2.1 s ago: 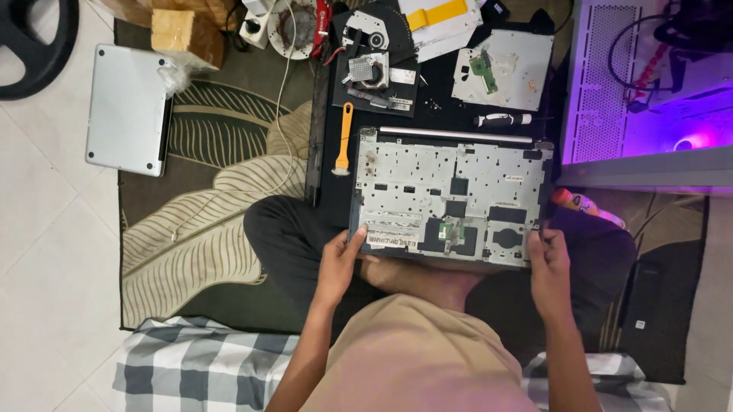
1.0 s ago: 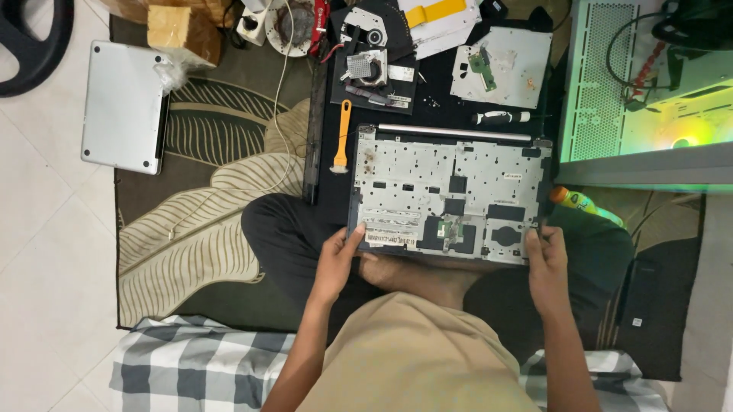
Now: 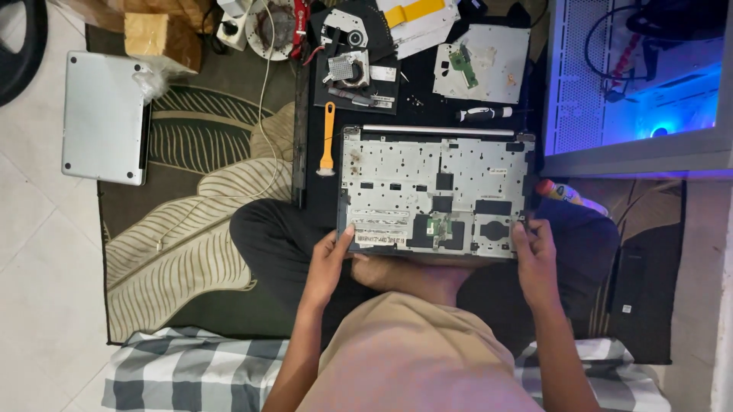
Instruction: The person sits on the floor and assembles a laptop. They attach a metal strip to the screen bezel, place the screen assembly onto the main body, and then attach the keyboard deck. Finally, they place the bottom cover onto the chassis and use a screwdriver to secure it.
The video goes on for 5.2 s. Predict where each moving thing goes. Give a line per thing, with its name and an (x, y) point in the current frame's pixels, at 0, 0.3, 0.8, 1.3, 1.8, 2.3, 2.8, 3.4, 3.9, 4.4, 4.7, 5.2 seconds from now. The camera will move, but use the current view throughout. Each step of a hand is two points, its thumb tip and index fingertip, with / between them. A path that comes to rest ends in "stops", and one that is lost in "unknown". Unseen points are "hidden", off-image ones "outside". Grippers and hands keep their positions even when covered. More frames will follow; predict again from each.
black and white screwdriver: (484, 113) (484, 113) (484, 111) (518, 73) (497, 82) (512, 94) (491, 198) (490, 232) (468, 236) (474, 237) (571, 182) (568, 126)
left hand: (352, 227)/(366, 234) (357, 222)/(374, 244) (357, 226)/(371, 251) (352, 228)/(336, 250) (353, 229)/(373, 242) (343, 231)/(342, 232) (418, 260)/(413, 226) (426, 259)/(429, 249) (426, 252)/(432, 246) (437, 245)/(443, 243) (418, 205)/(422, 193) (406, 194)/(415, 183)
right hand: (519, 226)/(519, 230) (540, 201)/(542, 204) (482, 115)/(481, 103) (518, 76)/(562, 42) (474, 93)/(521, 64) (492, 98)/(556, 70) (463, 217)/(540, 159) (458, 245)/(554, 204) (462, 251)/(509, 220) (453, 248)/(495, 214) (517, 183)/(580, 162) (547, 132)/(608, 109)

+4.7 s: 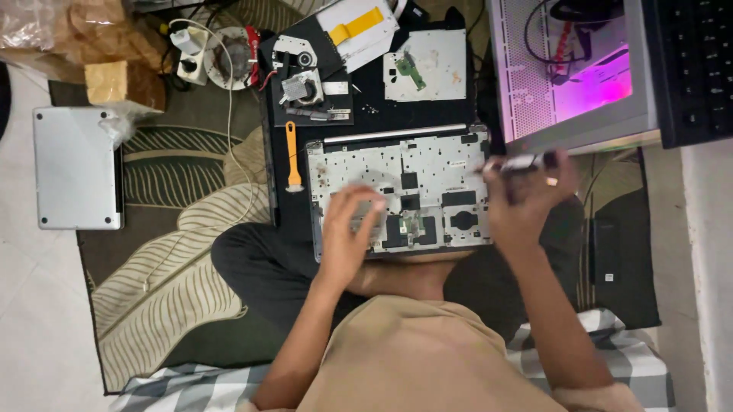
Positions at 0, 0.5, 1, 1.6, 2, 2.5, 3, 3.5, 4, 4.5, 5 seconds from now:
black and white screwdriver: (521, 165) (513, 114) (499, 117) (498, 121) (500, 118) (503, 106) (503, 114) (505, 116) (505, 117) (504, 120) (498, 120)
left hand: (382, 208)/(384, 196) (373, 199)/(379, 187) (372, 200)/(379, 187) (389, 212)/(381, 178) (388, 209)/(382, 180) (387, 207)/(381, 181) (387, 207)/(383, 182) (363, 123)/(364, 115) (398, 112)/(396, 107) (398, 106)/(394, 106) (382, 181)/(382, 182)
right hand: (473, 173)/(524, 145) (495, 122)/(542, 93) (484, 124)/(523, 96) (485, 128)/(519, 101) (478, 127)/(524, 96) (480, 117)/(521, 84) (492, 124)/(528, 91) (480, 124)/(530, 94) (492, 125)/(526, 97) (478, 127)/(525, 98) (486, 129)/(515, 97)

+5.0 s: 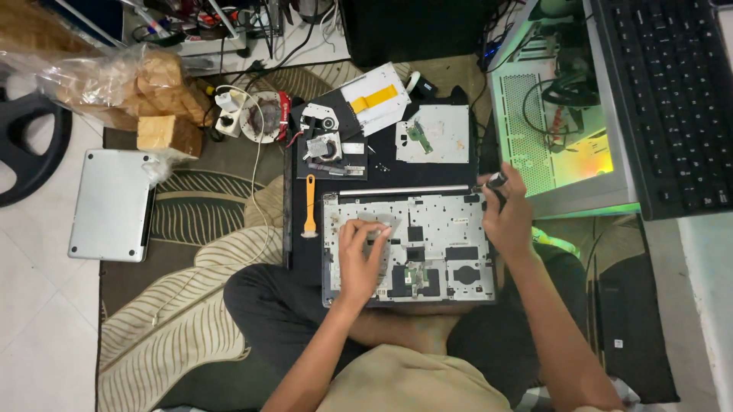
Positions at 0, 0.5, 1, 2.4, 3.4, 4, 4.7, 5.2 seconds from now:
black and white screwdriver: (494, 182) (500, 179) (502, 180) (467, 252) (398, 229) (341, 183) (333, 186) (320, 187)
left hand: (386, 231)/(386, 232) (392, 232)/(390, 234) (391, 233)/(388, 233) (396, 255)/(408, 251) (342, 248)/(359, 236) (327, 280)/(310, 287) (339, 279)/(350, 303) (334, 279)/(342, 277)
right hand: (484, 189)/(508, 163) (480, 185)/(521, 161) (490, 188)/(524, 164) (422, 251)/(518, 237) (376, 240)/(432, 215) (341, 195)/(352, 166) (319, 199)/(327, 166) (318, 197)/(309, 174)

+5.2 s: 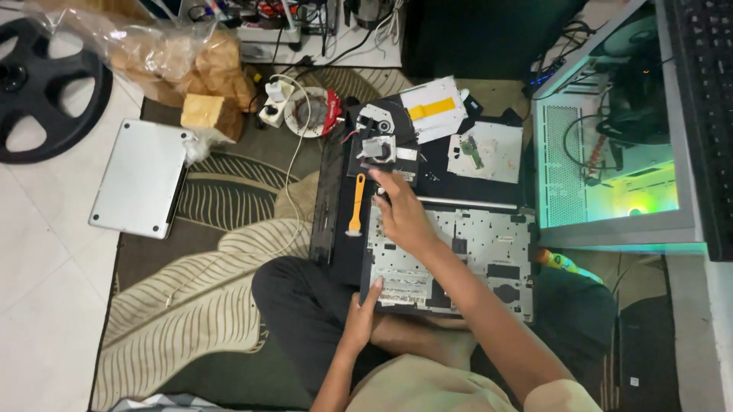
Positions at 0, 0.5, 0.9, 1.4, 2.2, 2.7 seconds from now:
right hand: (376, 199)/(374, 174) (367, 202)/(380, 176) (370, 203)/(383, 176) (368, 199)/(376, 182) (383, 216)/(373, 178) (380, 215)/(375, 177)

